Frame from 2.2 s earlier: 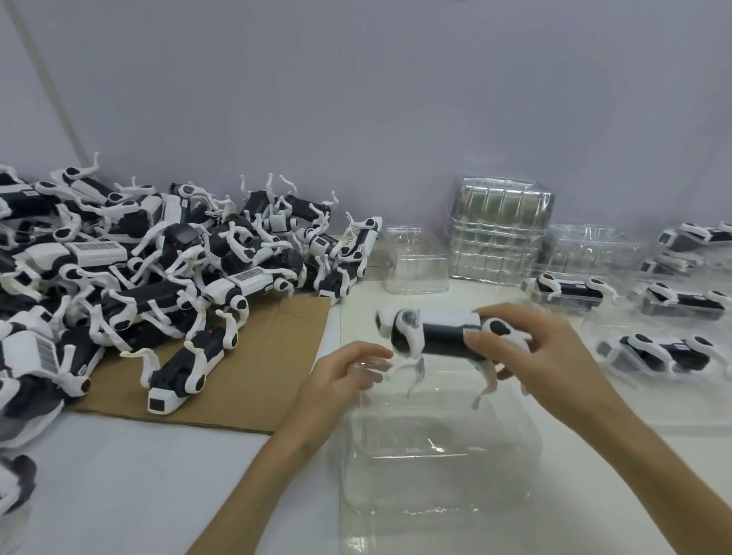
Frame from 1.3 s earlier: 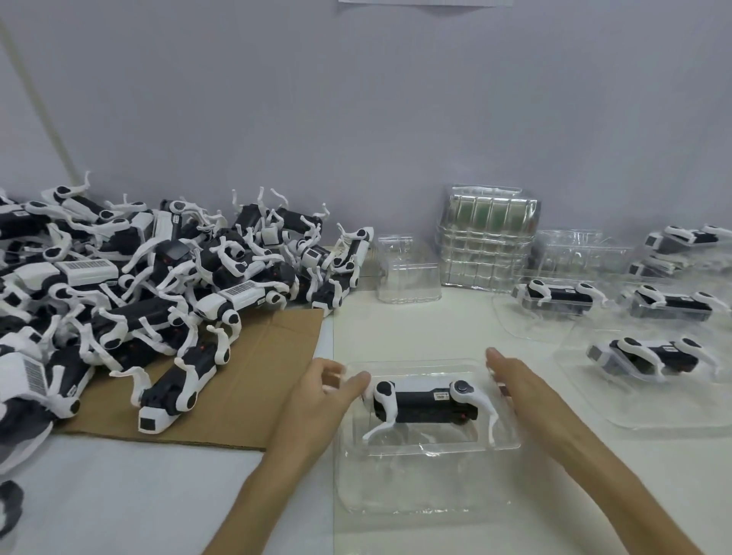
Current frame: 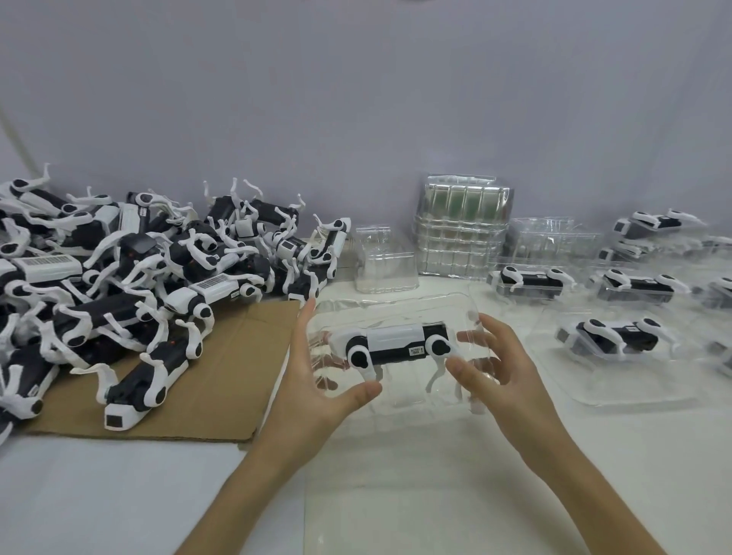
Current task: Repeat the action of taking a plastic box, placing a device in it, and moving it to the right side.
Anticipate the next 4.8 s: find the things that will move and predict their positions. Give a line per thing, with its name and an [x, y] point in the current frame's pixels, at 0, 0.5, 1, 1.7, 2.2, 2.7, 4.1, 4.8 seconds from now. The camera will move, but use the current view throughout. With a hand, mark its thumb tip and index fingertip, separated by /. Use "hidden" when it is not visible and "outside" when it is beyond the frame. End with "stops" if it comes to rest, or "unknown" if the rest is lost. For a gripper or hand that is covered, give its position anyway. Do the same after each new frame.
black and white robot dog: [395, 344] [384, 342] [400, 347] [402, 355] [440, 353] [523, 339] [578, 338] [578, 338]
clear plastic tray: [395, 362] [384, 353] [397, 357] [399, 372] [445, 370] [515, 359] [580, 362] [580, 362]
clear plastic tray: [385, 260] [385, 260] [385, 260] [385, 260] [385, 260] [385, 260] [385, 260] [367, 274]
left hand: [384, 392]/[322, 295] [393, 383]/[319, 303] [401, 393]/[331, 307] [353, 353]/[332, 320] [328, 344]/[357, 337] [323, 342]/[343, 329] [364, 397]/[364, 359] [370, 393]/[367, 358]
right hand: [450, 360]/[466, 311] [419, 435]/[379, 388] [405, 434]/[391, 397] [412, 408]/[396, 374] [392, 437]/[367, 385] [463, 379]/[444, 358] [403, 316]/[400, 286] [371, 285]/[373, 270]

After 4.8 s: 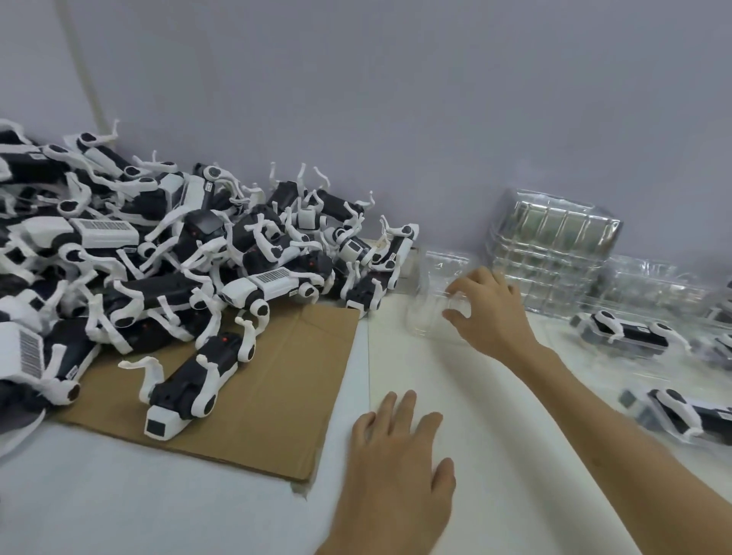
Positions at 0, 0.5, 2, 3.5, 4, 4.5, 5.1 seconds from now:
black and white robot dog: [395, 249] [395, 249] [395, 249] [396, 246] [402, 276] [421, 284] [394, 320]
clear plastic tray: [444, 295] [494, 358] [405, 352] [466, 454] stops
clear plastic tray: hidden hidden [706, 324] [627, 350] stops
black and white robot dog: [337, 207] [337, 207] [337, 207] [337, 207] [367, 235] [381, 269] [414, 280]
left hand: [448, 446]/[441, 397] [458, 398]/[454, 384] [331, 347]/[348, 367] [356, 365]/[365, 360] [398, 384]/[385, 362] [435, 380]/[386, 320] [460, 399]/[417, 349]
right hand: [445, 307]/[448, 291] [517, 368]/[509, 354] [575, 374]/[584, 350] [385, 275]/[376, 280] [426, 233]/[419, 243] [476, 245]/[460, 238] [404, 404]/[429, 333]

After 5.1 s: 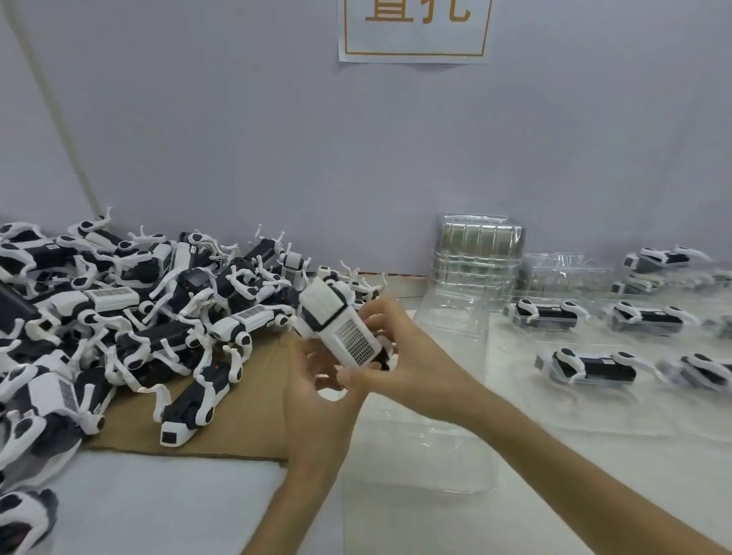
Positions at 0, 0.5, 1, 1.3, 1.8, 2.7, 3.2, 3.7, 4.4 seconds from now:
black and white robot dog: [341, 326] [446, 310] [455, 323] [423, 347] [417, 369] [446, 379] [444, 413] [446, 348] [428, 378]
clear plastic tray: [421, 441] [421, 441] [421, 441] [421, 441] [418, 437] [447, 428] [438, 461] [432, 446] [430, 450]
left hand: [376, 365]/[341, 335] [370, 382]/[381, 355] [355, 397]/[374, 353] [371, 377]/[381, 350] [361, 372]/[374, 361] [344, 370]/[356, 361] [387, 410]/[398, 367] [370, 392]/[380, 353] [368, 392]/[382, 358]
right hand: [336, 371]/[349, 324] [429, 325]/[434, 296] [448, 352]/[447, 320] [421, 382]/[448, 301] [420, 397]/[426, 382] [451, 343]/[455, 350] [448, 440]/[410, 375] [452, 374]/[438, 333] [437, 400]/[411, 369]

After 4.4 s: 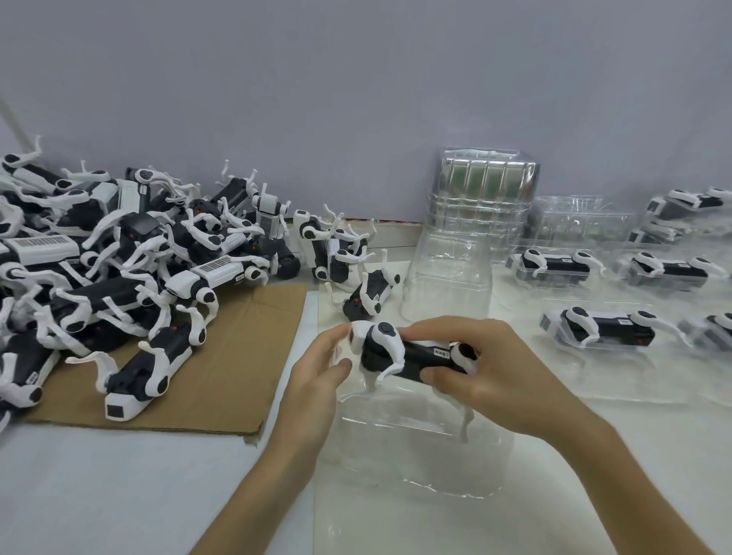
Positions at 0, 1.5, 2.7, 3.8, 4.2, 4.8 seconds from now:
black and white robot dog: [414, 357] [397, 366] [387, 313] [374, 325] [357, 318] [386, 334]
clear plastic tray: [416, 426] [406, 410] [390, 321] [387, 336] [350, 328] [374, 333]
left hand: [347, 360]/[363, 321] [364, 379]/[371, 345] [376, 359]/[322, 300] [371, 348]/[318, 311] [358, 344]/[282, 307] [389, 363]/[324, 307]
right hand: [426, 372]/[396, 338] [406, 373]/[369, 346] [431, 325]/[452, 255] [427, 320]/[456, 275] [388, 392]/[351, 341] [383, 420]/[347, 369]

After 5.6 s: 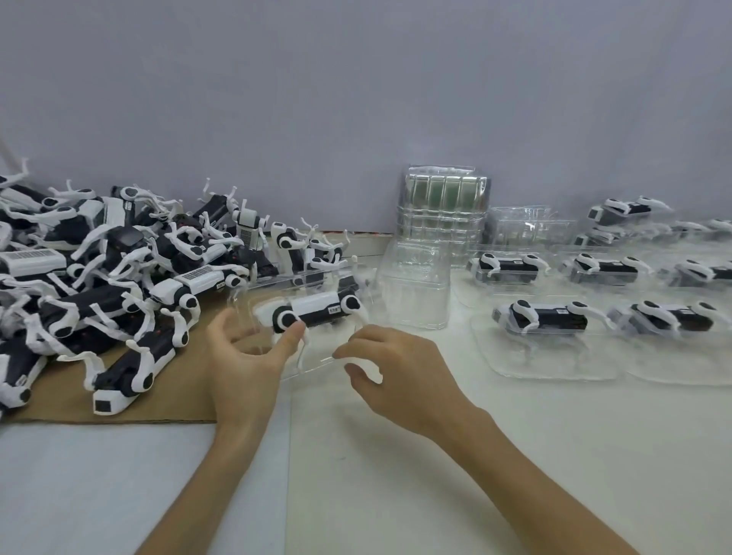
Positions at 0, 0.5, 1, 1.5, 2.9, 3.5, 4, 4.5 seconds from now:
black and white robot dog: [311, 310] [350, 339] [369, 318] [387, 284] [509, 233] stops
clear plastic tray: [307, 320] [343, 355] [355, 321] [385, 266] [465, 217] stops
clear plastic tray: [413, 284] [413, 284] [413, 284] hidden [403, 277] [365, 291] [315, 289] [319, 297]
left hand: [303, 321]/[246, 303] [271, 316]/[289, 325] [268, 338]/[288, 334] [302, 354]/[320, 354] [308, 357]/[324, 357] [384, 387]/[371, 338] [294, 310]/[317, 314] [351, 350]/[362, 339]
right hand: [349, 366]/[332, 352] [341, 375]/[329, 323] [378, 334]/[366, 307] [422, 266]/[411, 248] [402, 297]/[397, 271] [363, 298]/[381, 275] [367, 327]/[368, 301] [345, 342]/[349, 321]

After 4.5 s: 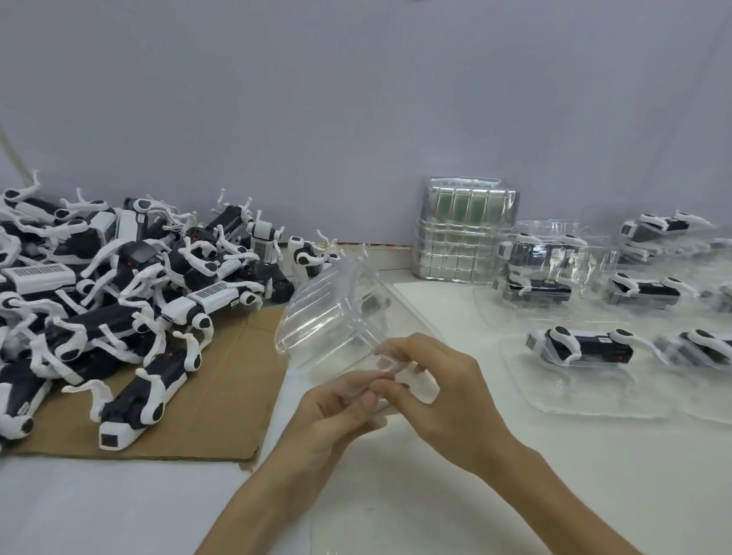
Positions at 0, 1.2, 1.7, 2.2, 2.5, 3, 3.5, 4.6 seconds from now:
clear plastic tray: [349, 330] [356, 330] [366, 333] [355, 332] [323, 324] [363, 366] [371, 358] [334, 338]
clear plastic tray: hidden hidden hidden [375, 320] [418, 308] [452, 154] [461, 163] [473, 189]
left hand: [385, 391]/[393, 374] [371, 368]/[379, 360] [364, 357]/[380, 350] [358, 371]/[360, 364] [321, 351]/[339, 352] [309, 371]/[315, 378] [328, 368]/[332, 384] [276, 365]/[292, 373]
right hand: [375, 378]/[379, 353] [367, 378]/[384, 352] [379, 359]/[391, 340] [386, 361]/[398, 340] [427, 328]/[435, 314] [471, 219]/[477, 188] [474, 168]/[463, 144] [403, 355]/[391, 316]

